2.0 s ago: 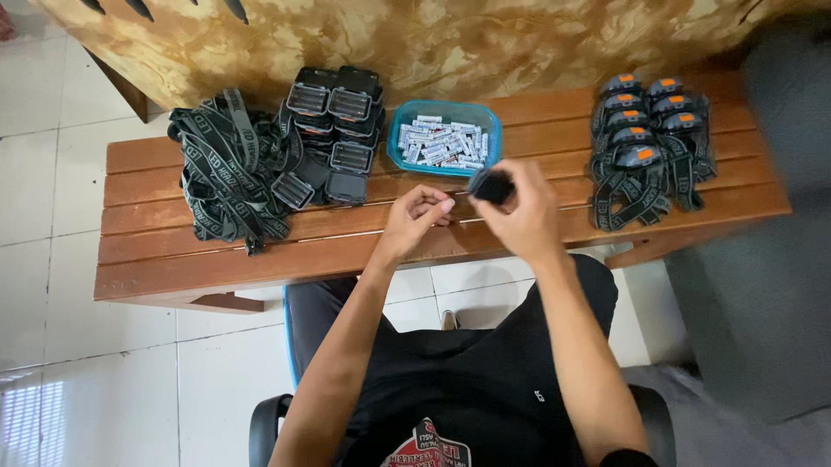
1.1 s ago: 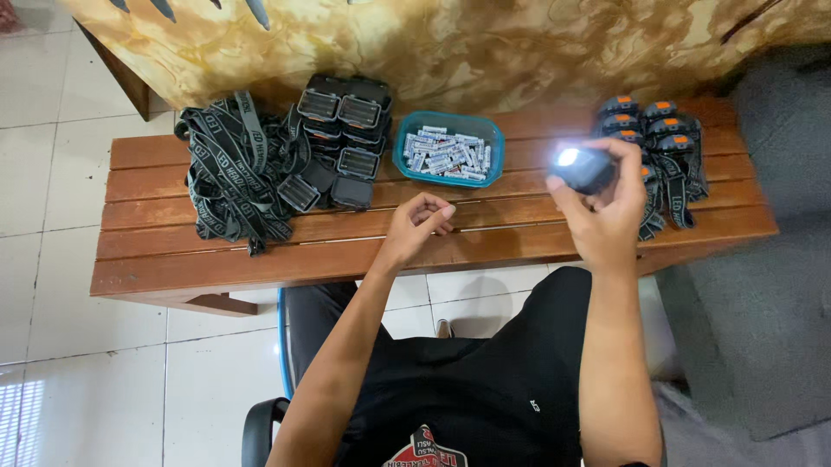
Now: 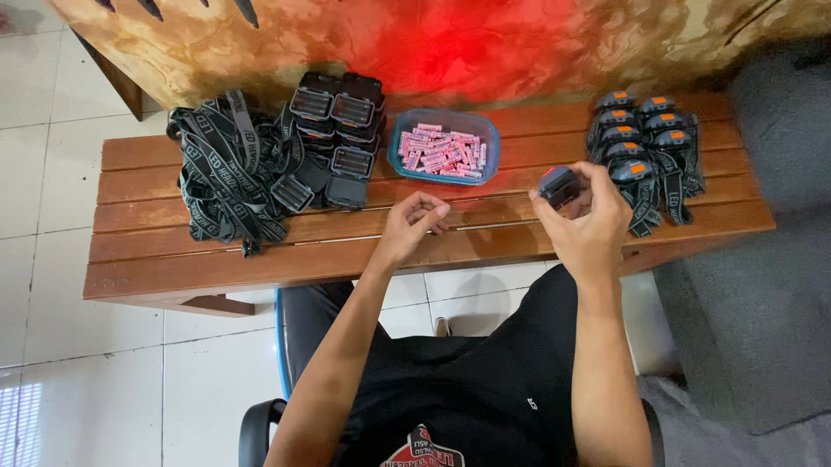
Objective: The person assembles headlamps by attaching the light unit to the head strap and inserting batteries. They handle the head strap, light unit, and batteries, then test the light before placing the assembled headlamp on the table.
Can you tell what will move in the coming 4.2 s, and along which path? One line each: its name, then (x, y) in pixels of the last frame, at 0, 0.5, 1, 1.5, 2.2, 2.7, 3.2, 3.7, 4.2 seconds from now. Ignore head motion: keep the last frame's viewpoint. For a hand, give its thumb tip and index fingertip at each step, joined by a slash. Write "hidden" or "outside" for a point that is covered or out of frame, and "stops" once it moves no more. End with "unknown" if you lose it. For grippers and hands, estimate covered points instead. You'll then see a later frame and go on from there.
black and grey headlamp light unit with orange button: (560, 187) (559, 187) (559, 182) (530, 188) (448, 215) (450, 215) (468, 213) (496, 241) (514, 265)
left hand: (447, 211)/(444, 205) (446, 211)/(444, 205) (446, 211)/(444, 204) (448, 210)/(446, 203) (446, 206)/(450, 204) (452, 211)/(447, 202) (477, 215)/(480, 187) (488, 258)/(503, 189) (495, 308)/(502, 223)
right hand: (536, 196)/(568, 173) (536, 199)/(563, 169) (533, 193)/(562, 160) (504, 206)/(527, 170) (454, 227)/(460, 207) (453, 228)/(462, 208) (470, 229)/(478, 204) (500, 263)/(516, 263) (556, 309)/(592, 234)

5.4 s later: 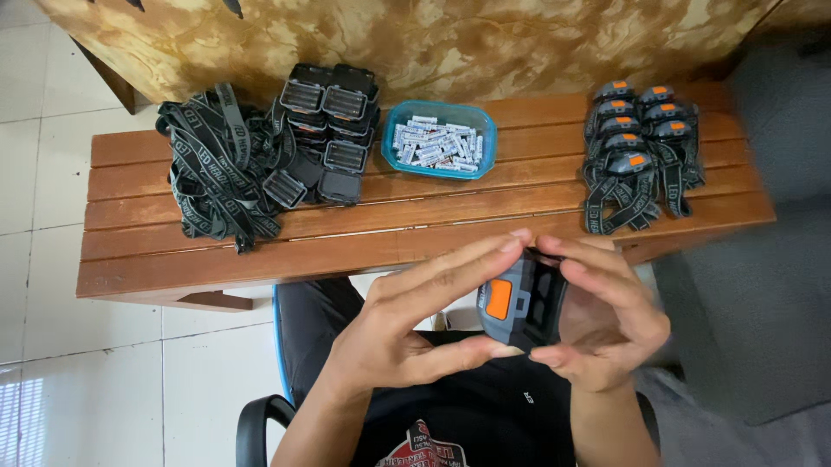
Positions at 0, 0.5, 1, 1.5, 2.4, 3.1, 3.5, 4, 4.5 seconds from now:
black and grey headlamp light unit with orange button: (519, 300) (513, 287) (509, 295) (497, 272) (520, 305) (511, 265) (516, 266) (517, 264) (502, 250)
left hand: (506, 350)/(510, 253) (501, 338)/(497, 232) (486, 337)/(496, 230) (458, 264)/(512, 233) (514, 354)/(524, 255) (507, 284)/(496, 271) (515, 287)/(492, 275) (525, 293)/(493, 278) (510, 279)/(476, 269)
right hand: (535, 353)/(566, 267) (548, 344)/(574, 258) (553, 360)/(583, 276) (507, 327)/(566, 266) (518, 346)/(559, 293) (534, 293)/(525, 243) (560, 280)/(532, 246) (563, 282)/(553, 254) (547, 260)/(531, 241)

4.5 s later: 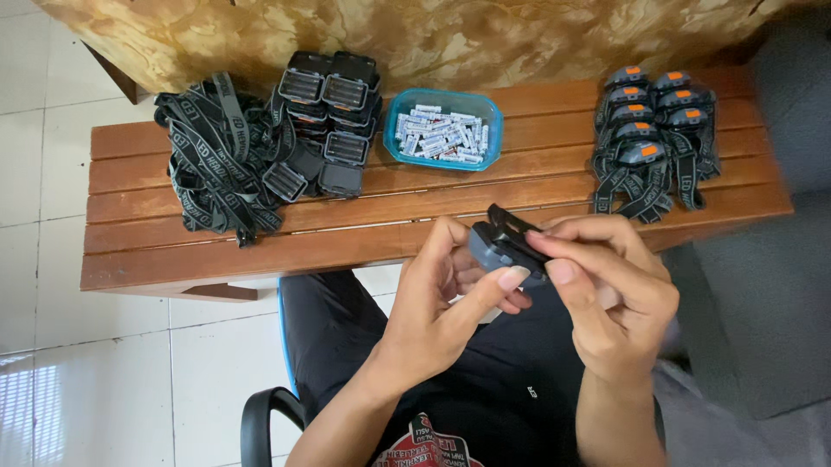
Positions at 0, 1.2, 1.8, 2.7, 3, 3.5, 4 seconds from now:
black and grey headlamp light unit with orange button: (509, 246) (467, 204) stops
black and grey lettered elastic head strap: hidden hidden hidden (132, 126) (190, 124) (449, 256) (516, 306)
left hand: (517, 278)/(482, 267) (454, 225)/(449, 189) (381, 212)/(378, 205) (67, 81)/(66, 71) (128, 66)/(135, 14) (435, 251)/(459, 198) (443, 338)/(444, 297)
right hand: (557, 258)/(540, 237) (467, 220)/(471, 189) (466, 218)/(480, 185) (476, 211)/(479, 196) (487, 207)/(490, 189) (448, 277)/(444, 246) (607, 272)/(627, 238)

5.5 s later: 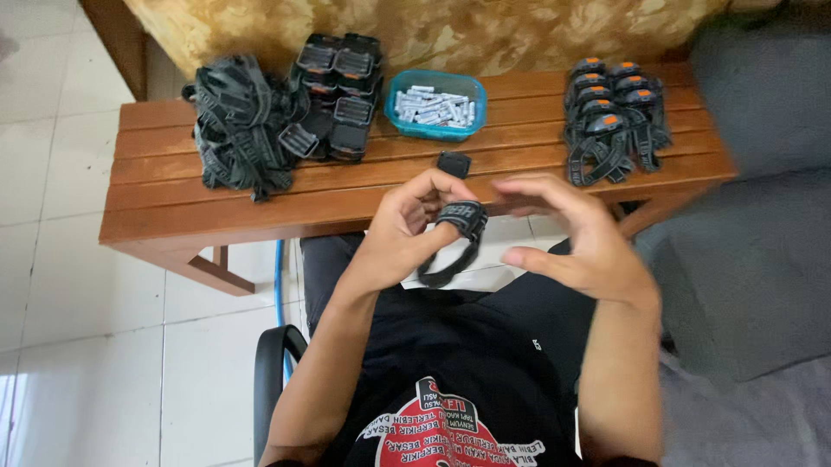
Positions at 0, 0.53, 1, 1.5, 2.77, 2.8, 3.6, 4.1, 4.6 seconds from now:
black and grey lettered elastic head strap: (454, 241) (489, 229) (485, 217) (475, 230) (490, 218) (482, 214) (473, 202) (459, 217) (473, 190)
left hand: (464, 225)/(470, 203) (474, 233)/(471, 216) (455, 240)/(453, 207) (484, 240)/(478, 204) (425, 220)/(423, 213) (410, 209)/(412, 200) (424, 189)/(421, 173) (447, 211)/(450, 184) (428, 181)/(429, 168)
right hand: (503, 257)/(498, 187) (550, 185)/(539, 178) (551, 201)/(534, 199) (498, 216)/(497, 211) (543, 220)/(555, 209) (538, 225)/(549, 213) (504, 201)/(524, 192) (487, 200)/(476, 184) (517, 192)/(511, 166)

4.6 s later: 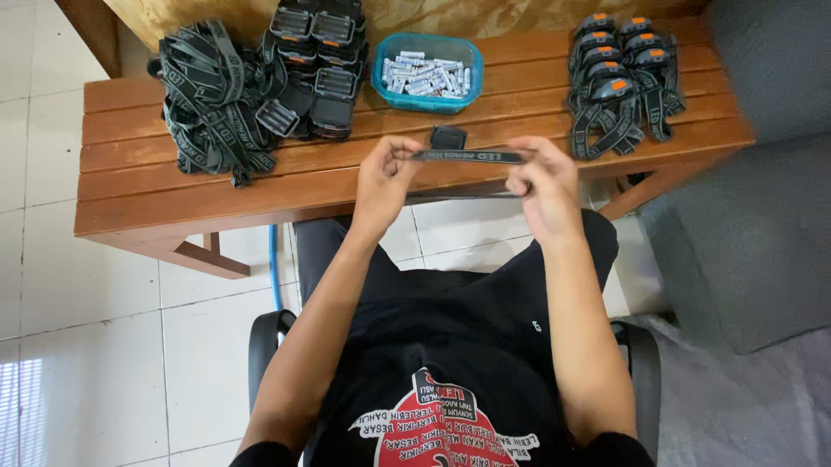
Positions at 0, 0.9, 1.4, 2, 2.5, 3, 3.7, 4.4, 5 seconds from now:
black and grey headlamp light unit with orange button: (448, 137) (445, 152) (461, 180) (469, 179) (453, 176) (457, 171) (450, 176) (464, 198) (475, 205)
black and grey lettered elastic head strap: (467, 170) (447, 180) (476, 203) (483, 230) (476, 222) (487, 225) (490, 244) stops
left hand: (418, 161)/(420, 147) (437, 157)/(436, 135) (465, 180)/(477, 141) (476, 185)/(471, 141) (461, 175)/(460, 131) (456, 173)/(454, 120) (456, 172)/(445, 131) (472, 177)/(475, 154) (501, 216)/(487, 161)
right hand: (515, 171)/(509, 142) (463, 153)/(454, 139) (496, 185)/(501, 154) (510, 178)/(506, 190) (506, 182)/(499, 195) (507, 190)/(496, 200) (490, 231)/(478, 246) (508, 215)/(502, 212) (518, 189)/(513, 192)

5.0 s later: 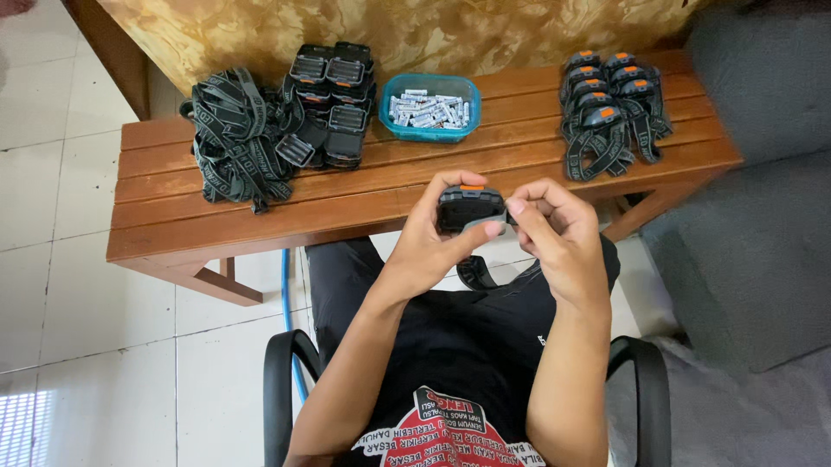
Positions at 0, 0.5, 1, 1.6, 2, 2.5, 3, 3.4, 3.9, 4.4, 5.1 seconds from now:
black and grey headlamp light unit with orange button: (470, 210) (467, 200) (467, 209) (472, 207) (484, 209) (503, 216) (503, 232) (494, 237) (558, 200) (544, 211) (574, 190)
black and grey lettered elastic head strap: (493, 254) (501, 256) (497, 239) (499, 243) (476, 250) (466, 250) (471, 248) (465, 238) (478, 210) (460, 215) (480, 193)
left hand: (497, 226)/(483, 179) (482, 218)/(479, 165) (466, 191)/(484, 193) (474, 202)/(477, 178) (485, 227)/(478, 178) (476, 220)/(480, 207) (465, 204)/(464, 197) (459, 182)/(457, 182) (414, 196)/(412, 182) (395, 180)/(405, 165) (406, 177)/(401, 165)
right hand: (512, 203)/(509, 206) (500, 219)/(501, 219) (505, 199)/(506, 195) (496, 217)/(494, 175) (494, 226)/(495, 186) (493, 237)/(490, 191) (485, 239)/(478, 204) (485, 224)/(467, 206) (528, 201)/(560, 178) (509, 217)/(542, 185) (529, 189)/(567, 153)

